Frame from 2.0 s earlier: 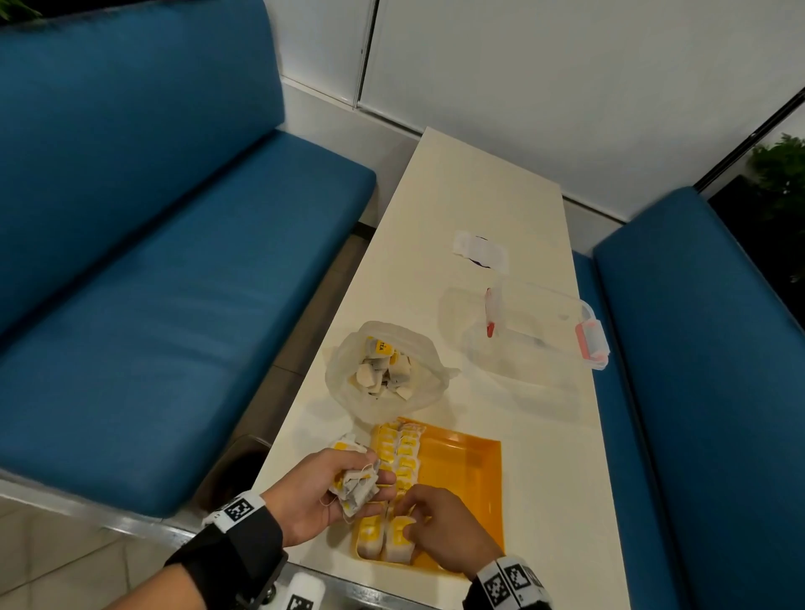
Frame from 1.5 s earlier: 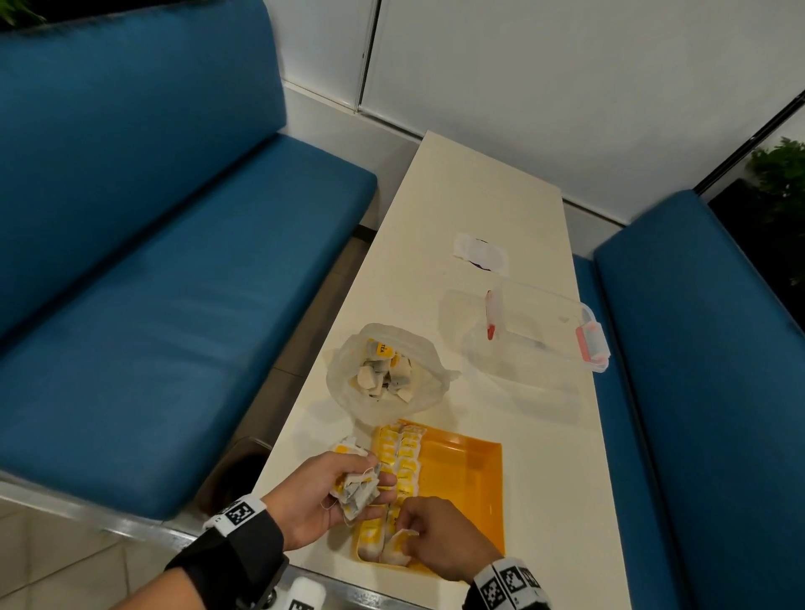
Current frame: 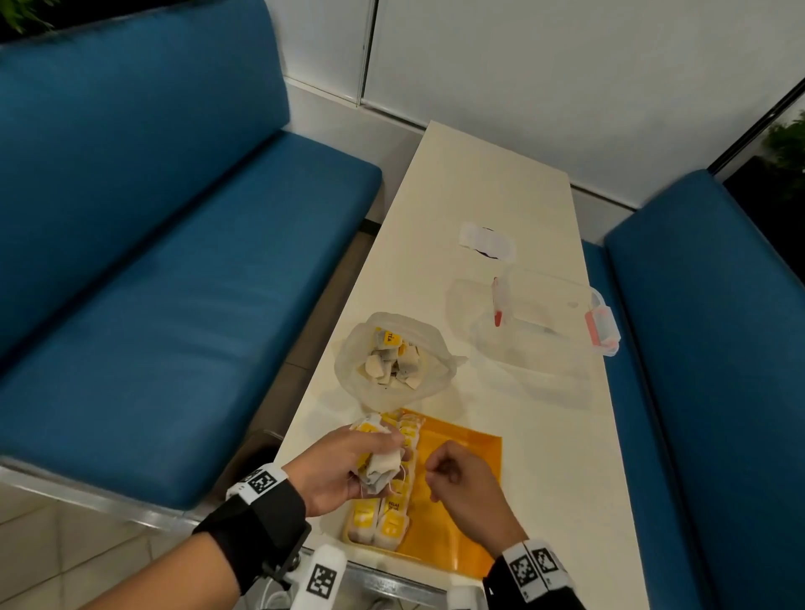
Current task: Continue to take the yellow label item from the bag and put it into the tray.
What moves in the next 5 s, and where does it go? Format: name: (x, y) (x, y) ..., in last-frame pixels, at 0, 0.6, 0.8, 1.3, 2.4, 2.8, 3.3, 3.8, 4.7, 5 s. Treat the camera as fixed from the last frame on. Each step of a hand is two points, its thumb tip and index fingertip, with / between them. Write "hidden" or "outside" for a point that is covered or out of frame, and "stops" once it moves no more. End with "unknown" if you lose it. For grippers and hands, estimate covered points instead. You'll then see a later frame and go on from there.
bunch of yellow-label tea bags: (379, 463) (375, 461) (367, 464) (367, 443) (352, 450) (353, 449) (352, 445) (380, 451) (368, 445) (369, 446)
yellow-label tea bag: hidden hidden (403, 427) (415, 430) (424, 432) (423, 432) (426, 432) hidden hidden hidden
left hand: (405, 440)/(407, 442) (395, 415)/(408, 436) (392, 415)/(410, 429) (404, 436)/(399, 432) (376, 469)/(365, 462) (378, 467)/(369, 460) (388, 464)/(371, 440) (405, 485)/(414, 451) (401, 431)/(399, 434) (398, 436)/(399, 431)
right hand: (429, 480)/(426, 472) (403, 447)/(395, 442) (421, 426)/(417, 422) (431, 423)/(430, 424) (437, 425)/(435, 428) (436, 421)/(438, 415) (440, 425)/(438, 418) (393, 438)/(386, 423) (414, 430)/(417, 425) (427, 422)/(430, 425)

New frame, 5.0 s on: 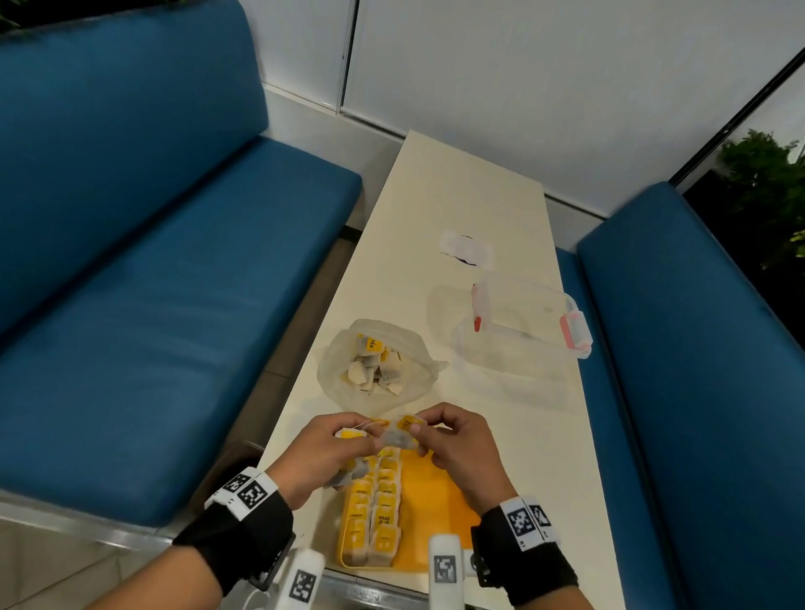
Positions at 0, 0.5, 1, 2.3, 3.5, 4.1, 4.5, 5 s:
bunch of yellow-label tea bags: (353, 453) (337, 445) (339, 452) (357, 453) (362, 439) (370, 437) (358, 440) (337, 452)
yellow-label tea bag: (401, 431) (423, 459) (413, 453) hidden hidden hidden (410, 442) (410, 442)
yellow-label tea bag: hidden hidden hidden hidden (401, 443) (407, 435) (427, 446) (412, 458)
left hand: (382, 441)/(383, 437) (366, 445)/(356, 454) (363, 457)/(351, 459) (390, 468)/(377, 453) (399, 454)/(397, 431) (400, 438)/(401, 444) (388, 442)/(384, 445) (363, 454)/(352, 437)
right hand: (411, 427)/(413, 430) (433, 463)/(431, 456) (424, 457)/(422, 450) (403, 436)/(398, 433) (411, 432)/(410, 436) (413, 441)/(414, 443) (434, 450)/(436, 453) (417, 463)/(420, 464)

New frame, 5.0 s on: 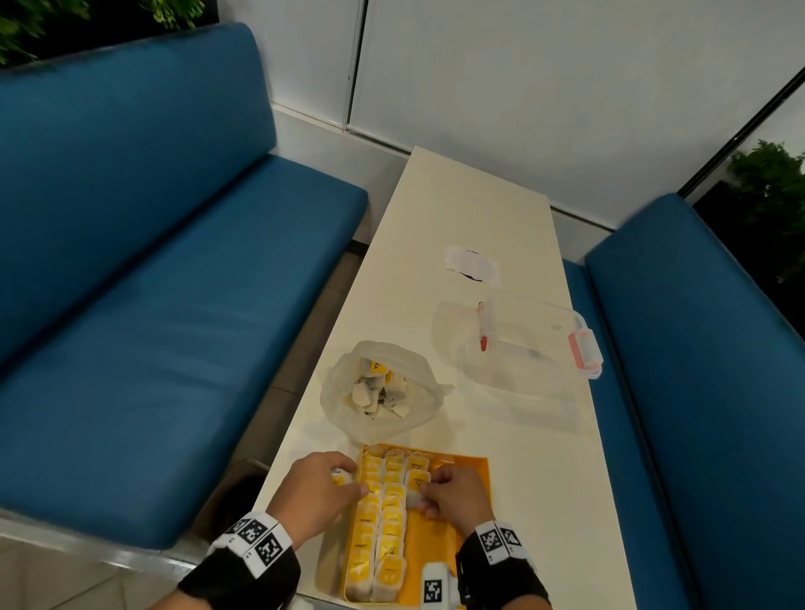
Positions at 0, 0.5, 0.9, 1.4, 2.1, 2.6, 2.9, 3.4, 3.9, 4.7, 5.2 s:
bunch of yellow-label tea bags: (341, 478) (341, 478) (351, 484) (367, 502) (358, 489) (359, 486) (351, 481) (351, 483) (353, 486) (362, 495) (366, 483)
yellow-label tea bag: hidden hidden hidden hidden (398, 465) (401, 467) (434, 475) (415, 495) stops
left hand: (367, 481)/(356, 463) (369, 485)/(360, 470) (388, 506)/(386, 460) (381, 426)/(409, 466) (389, 472)/(387, 471) (391, 476)/(387, 477) (381, 471)/(382, 475) (384, 470)/(383, 473) (382, 464)/(379, 478) (376, 414)/(394, 467) (403, 480)/(407, 464)
right hand: (423, 489)/(426, 490) (418, 479)/(422, 478) (411, 476)/(411, 471) (377, 482)/(379, 471) (404, 469)/(400, 463) (405, 470)/(409, 470) (440, 477)/(443, 475) (419, 498)/(421, 492) (416, 490)/(422, 485) (367, 492)/(362, 477) (401, 456)/(405, 453)

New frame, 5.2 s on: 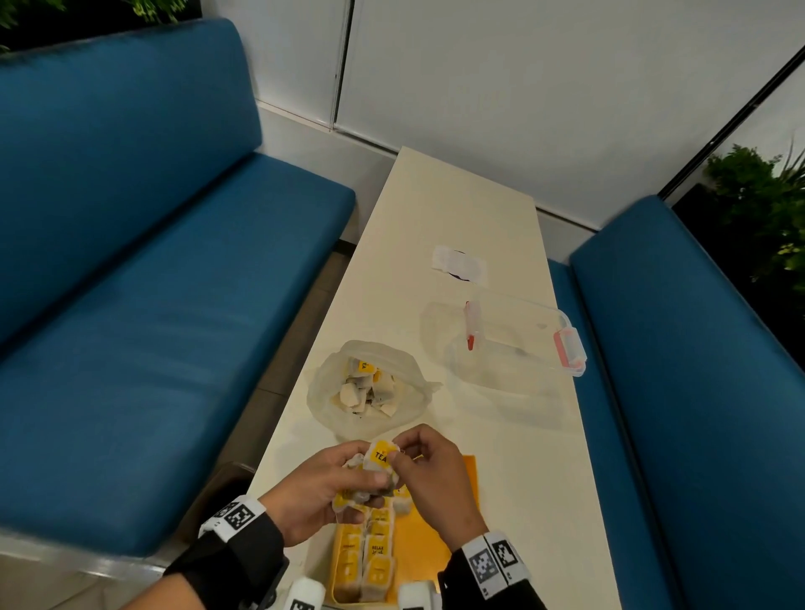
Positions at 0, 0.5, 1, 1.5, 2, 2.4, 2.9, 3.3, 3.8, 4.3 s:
bunch of yellow-label tea bags: (353, 483) (343, 487) (335, 479) (340, 479) (339, 477) (355, 478) (355, 466) (345, 467) stops
yellow-label tea bag: (381, 457) (396, 444) (417, 479) (404, 507) stops
yellow-label tea bag: hidden hidden hidden hidden hidden (379, 470) (388, 461) (403, 464) (411, 521) (403, 517)
left hand: (391, 479)/(395, 463) (376, 497)/(374, 479) (370, 492)/(366, 475) (371, 492)/(368, 476) (372, 490)/(368, 476) (385, 471)/(386, 471) (392, 477)/(381, 478) (386, 478)/(378, 476) (380, 481)/(375, 481) (379, 469)/(372, 488)
right hand: (389, 455)/(393, 452) (406, 448)/(412, 448) (430, 475)/(432, 475) (411, 503)/(411, 500) (409, 491)/(410, 487) (392, 469)/(386, 460) (398, 463)/(400, 465) (412, 468)/(414, 467) (420, 518)/(423, 515) (408, 520)/(413, 515)

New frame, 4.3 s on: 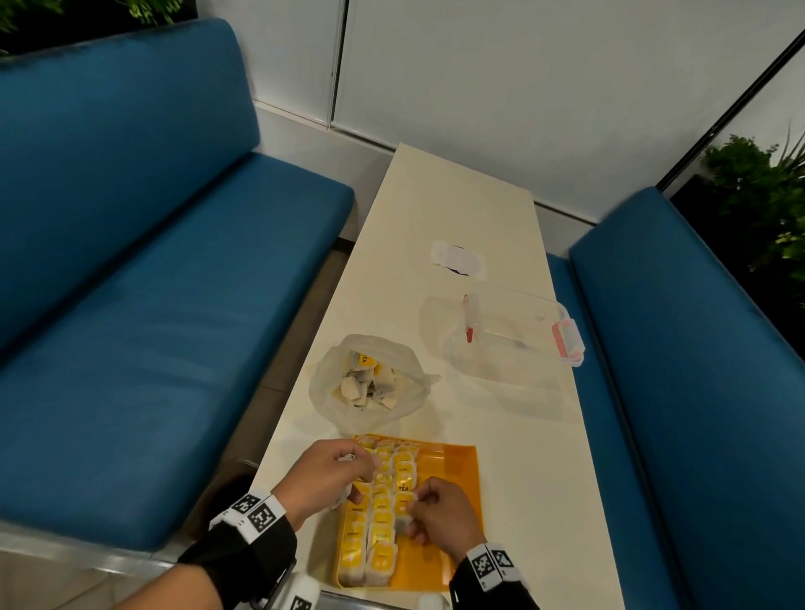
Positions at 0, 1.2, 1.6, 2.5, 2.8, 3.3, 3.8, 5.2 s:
bunch of yellow-label tea bags: (346, 462) (364, 479) (351, 481) (341, 455) (331, 462) (325, 470) (328, 469) (356, 473)
yellow-label tea bag: hidden hidden (389, 468) (410, 451) (412, 474) (410, 526) (405, 520) hidden
left hand: (380, 458)/(374, 477) (376, 421)/(395, 457) (388, 465)/(390, 465) (374, 462)/(371, 465) (363, 479)/(348, 474) (358, 485)/(340, 485) (358, 489)/(343, 484) (368, 442)/(383, 452)
right hand: (410, 509)/(415, 504) (376, 483)/(377, 471) (396, 475)/(398, 456) (417, 457)/(420, 459) (423, 478)/(424, 481) (418, 528)/(419, 526) (412, 514)/(413, 513) (366, 483)/(360, 475)

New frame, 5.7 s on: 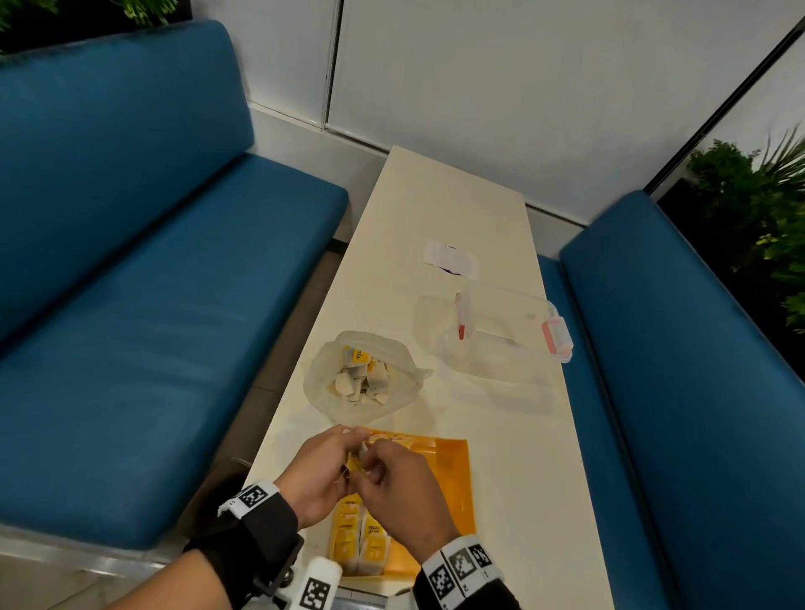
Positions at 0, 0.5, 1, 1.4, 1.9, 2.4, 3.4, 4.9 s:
bunch of yellow-label tea bags: (353, 460) (350, 456) (332, 460) (360, 459) (353, 452) (341, 460) (323, 473) (364, 470)
yellow-label tea bag: hidden (362, 447) (380, 445) (384, 464) (388, 454) (404, 463) (398, 524) (399, 523)
left hand: (363, 435)/(374, 439) (360, 429)/(371, 430) (350, 440)/(362, 434) (390, 465)/(401, 453) (393, 461)/(381, 465) (380, 469)/(372, 468) (353, 497)/(339, 482) (375, 450)/(370, 445)
right hand: (352, 476)/(361, 470) (367, 453)/(364, 452) (401, 451)/(395, 450) (400, 465)/(388, 459) (396, 456)/(394, 451) (410, 465)/(413, 466) (404, 520)/(404, 516) (387, 466)/(373, 456)

